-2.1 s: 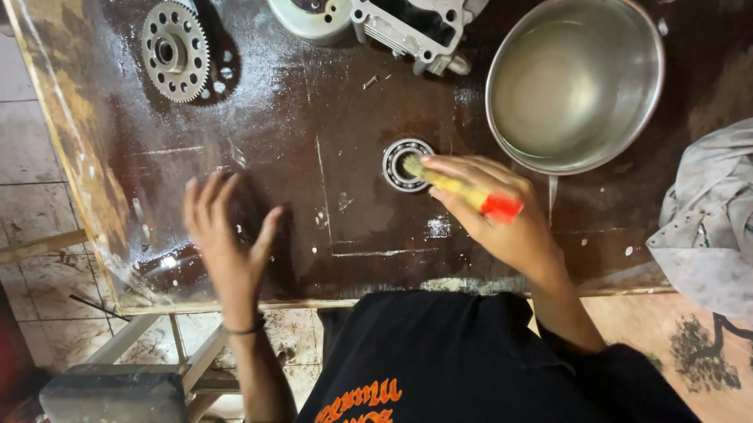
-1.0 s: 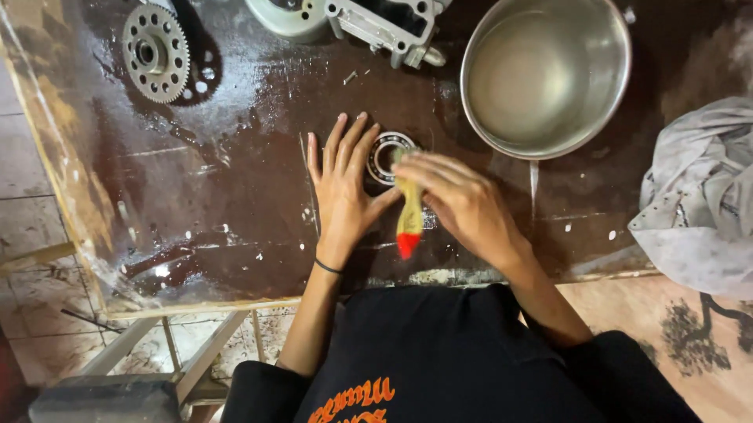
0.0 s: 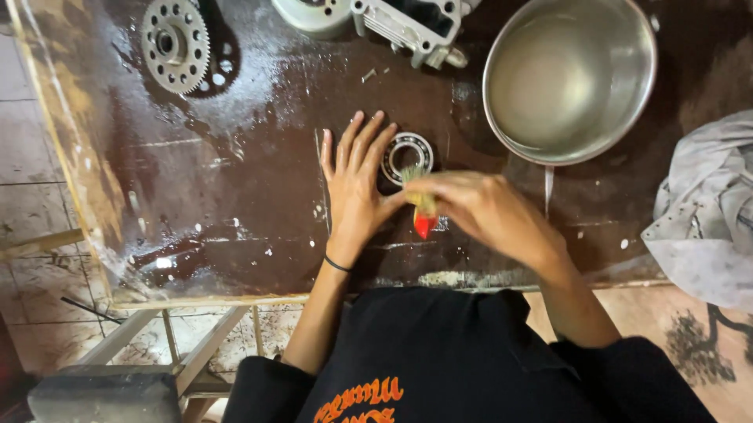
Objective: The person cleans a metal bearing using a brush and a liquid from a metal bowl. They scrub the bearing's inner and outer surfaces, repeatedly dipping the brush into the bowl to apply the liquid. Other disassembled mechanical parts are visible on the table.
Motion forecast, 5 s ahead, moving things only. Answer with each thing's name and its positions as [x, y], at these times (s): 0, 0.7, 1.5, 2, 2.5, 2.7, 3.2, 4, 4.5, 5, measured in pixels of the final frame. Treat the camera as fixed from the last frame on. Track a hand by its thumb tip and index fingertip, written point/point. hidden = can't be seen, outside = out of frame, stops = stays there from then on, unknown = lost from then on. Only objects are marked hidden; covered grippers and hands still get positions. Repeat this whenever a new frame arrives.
steel ball bearing: [407, 159] [407, 159] [407, 159] [407, 159] [416, 154] [418, 155] [420, 159] [419, 152] [422, 169] [419, 175]
yellow paintbrush with red tip: [420, 202] [400, 189] [378, 221] [410, 230] [486, 217] [480, 215] [489, 210] [559, 212] [507, 206] [481, 205]
left hand: [416, 189]/[390, 125] [418, 180]/[384, 140] [413, 185]/[383, 140] [411, 182]/[388, 136] [415, 176]/[404, 122] [424, 190]/[411, 117] [425, 195]/[408, 122] [377, 136]/[437, 117] [380, 147]/[440, 144] [373, 159]/[436, 153]
right hand: [437, 201]/[410, 182] [413, 183]/[393, 158] [405, 198]/[382, 179] [422, 235]/[399, 205] [474, 220]/[469, 189] [474, 221]/[467, 188] [481, 217]/[475, 184] [499, 195]/[508, 165] [459, 188]/[468, 167] [443, 209]/[445, 192]

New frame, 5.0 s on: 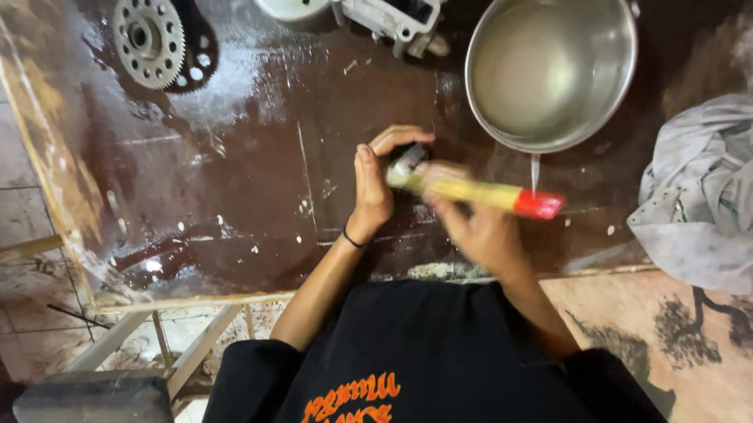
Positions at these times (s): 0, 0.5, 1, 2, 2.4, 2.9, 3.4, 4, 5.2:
steel ball bearing: [407, 162] [391, 157] [396, 148] [398, 167] [400, 170] [424, 159] [401, 165] [403, 165] [407, 163]
yellow paintbrush with red tip: [473, 192] [478, 165] [566, 78] [493, 177] [511, 183] [581, 188] [555, 193] [569, 198] [585, 176]
left hand: [359, 146]/[425, 140] [342, 146]/[399, 132] [429, 152]/[399, 127] [398, 178]/[394, 159] [392, 178]/[399, 107] [427, 167]/[455, 78] [408, 173]/[411, 89] [406, 175]/[405, 98] [414, 178]/[406, 102]
right hand: [434, 197]/[435, 179] [431, 188]/[430, 165] [534, 98]/[543, 83] [449, 176]/[448, 168] [461, 178]/[454, 168] [540, 178]/[530, 169] [502, 174]/[492, 168] [516, 176]/[506, 170] [532, 167]/[529, 158]

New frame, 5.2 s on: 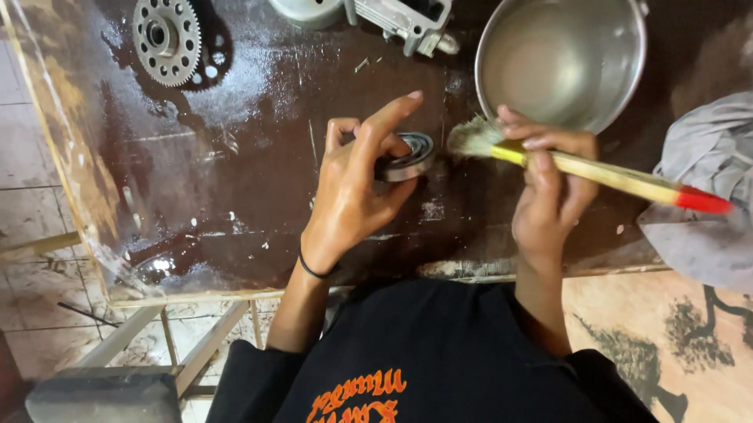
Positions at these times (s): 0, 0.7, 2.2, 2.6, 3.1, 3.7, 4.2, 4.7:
steel ball bearing: [406, 157] [409, 158] [407, 158] [408, 158] [422, 167] [433, 168] [430, 174] [426, 180]
yellow paintbrush with red tip: [584, 168] [587, 223] [601, 168] [561, 230] [595, 205] [596, 193] [612, 238] [631, 153]
left hand: [414, 173]/[405, 96] [423, 170]/[408, 105] [417, 171]/[399, 118] [415, 185]/[417, 115] [423, 188]/[438, 123] [460, 207]/[452, 131] [437, 197]/[437, 122] [441, 201]/[443, 132]
right hand: [531, 161]/[528, 151] [532, 178]/[524, 171] [528, 158]/[526, 160] [491, 196]/[497, 185] [540, 178]/[549, 167] [544, 180]/[555, 172] [565, 209]/[588, 207] [597, 152]/[612, 159]

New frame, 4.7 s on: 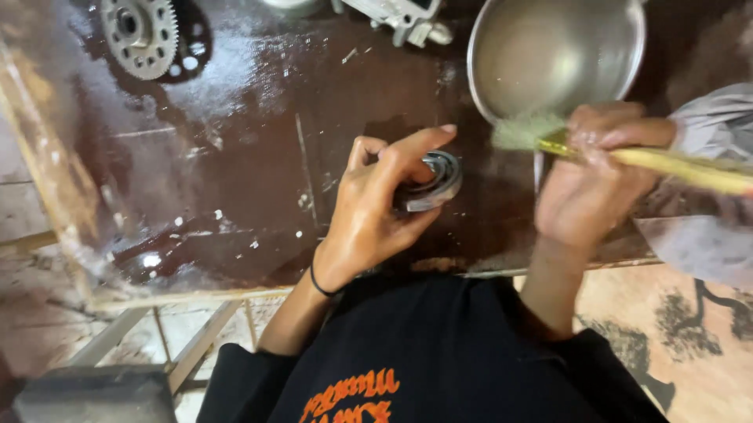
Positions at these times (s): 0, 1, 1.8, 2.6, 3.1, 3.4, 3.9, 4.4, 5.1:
steel ball bearing: [428, 181] [433, 193] [438, 200] stops
yellow paintbrush with red tip: [635, 157] [641, 214] [618, 171] [599, 182] [614, 219] [609, 222] [603, 219] [601, 199] [607, 218]
left hand: [443, 202]/[447, 133] [450, 212]/[451, 144] [447, 228]/[457, 155] [461, 222]/[460, 160] [452, 235]/[457, 167] [455, 235]/[470, 158] [453, 230]/[457, 164] [454, 230]/[455, 162] [454, 229]/[450, 168]
right hand: [601, 155]/[616, 162] [649, 203]/[656, 209] [618, 158]/[625, 168] [580, 172]/[592, 171] [627, 216]/[635, 212] [605, 214]/[621, 212] [616, 205]/[615, 208] [587, 199]/[594, 201] [599, 210]/[620, 207]

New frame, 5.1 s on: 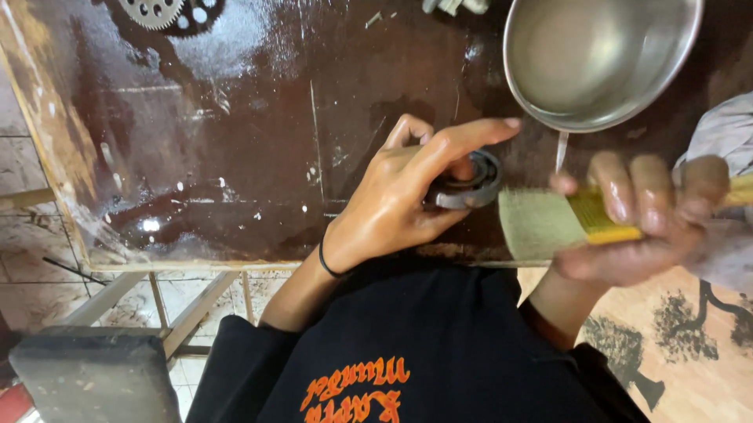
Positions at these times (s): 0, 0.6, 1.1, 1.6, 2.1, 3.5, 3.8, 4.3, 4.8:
yellow paintbrush with red tip: [647, 209] [644, 212] [636, 195] [637, 191] [634, 229] [639, 221] [632, 173] [625, 194] [640, 174]
left hand: [478, 210]/[486, 142] [473, 209]/[490, 136] [474, 201]/[486, 130] [473, 200]/[496, 129] [460, 197]/[486, 115] [471, 202]/[486, 131] [470, 200]/[483, 129] [470, 198]/[481, 131] [462, 201]/[484, 123]
right hand: [638, 199]/[664, 198] [657, 209]/[674, 206] [630, 180]/[644, 186] [602, 180]/[613, 185] [684, 222]/[662, 234] [660, 210]/[661, 208] [634, 158]/[629, 151] [643, 180]/[631, 165] [631, 160]/[619, 152]

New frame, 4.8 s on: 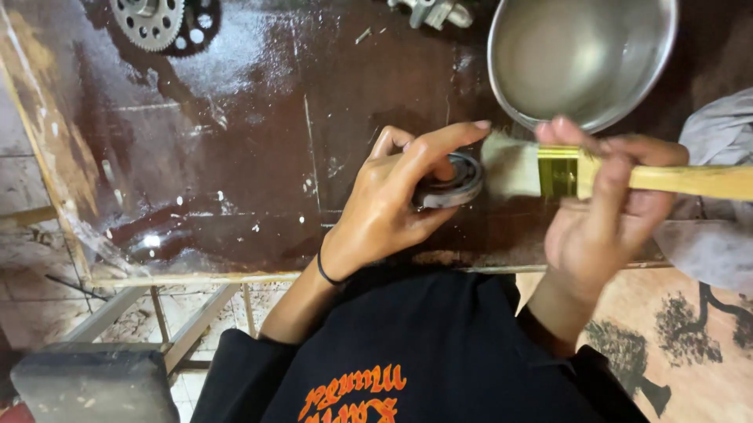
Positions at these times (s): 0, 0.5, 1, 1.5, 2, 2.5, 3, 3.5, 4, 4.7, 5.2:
yellow paintbrush with red tip: [626, 176] [614, 205] [622, 173] [611, 197] [616, 182] [610, 181] [615, 202] [621, 165] [612, 200] [610, 185] [623, 191]
left hand: [454, 207]/[471, 130] [462, 201]/[481, 134] [462, 198]/[473, 123] [459, 206]/[486, 131] [461, 206]/[483, 125] [458, 209]/[480, 138] [457, 214]/[473, 135] [455, 213]/[477, 138] [454, 213]/[473, 141] [456, 213]/[481, 144] [460, 209]/[472, 137]
right hand: [617, 162]/[605, 154] [609, 199]/[601, 184] [617, 161]/[608, 149] [606, 195]/[596, 175] [621, 179]/[613, 157] [596, 179]/[577, 167] [630, 179]/[612, 168] [580, 149]/[571, 131] [628, 188]/[607, 170] [595, 185]/[573, 164] [639, 178]/[621, 164]

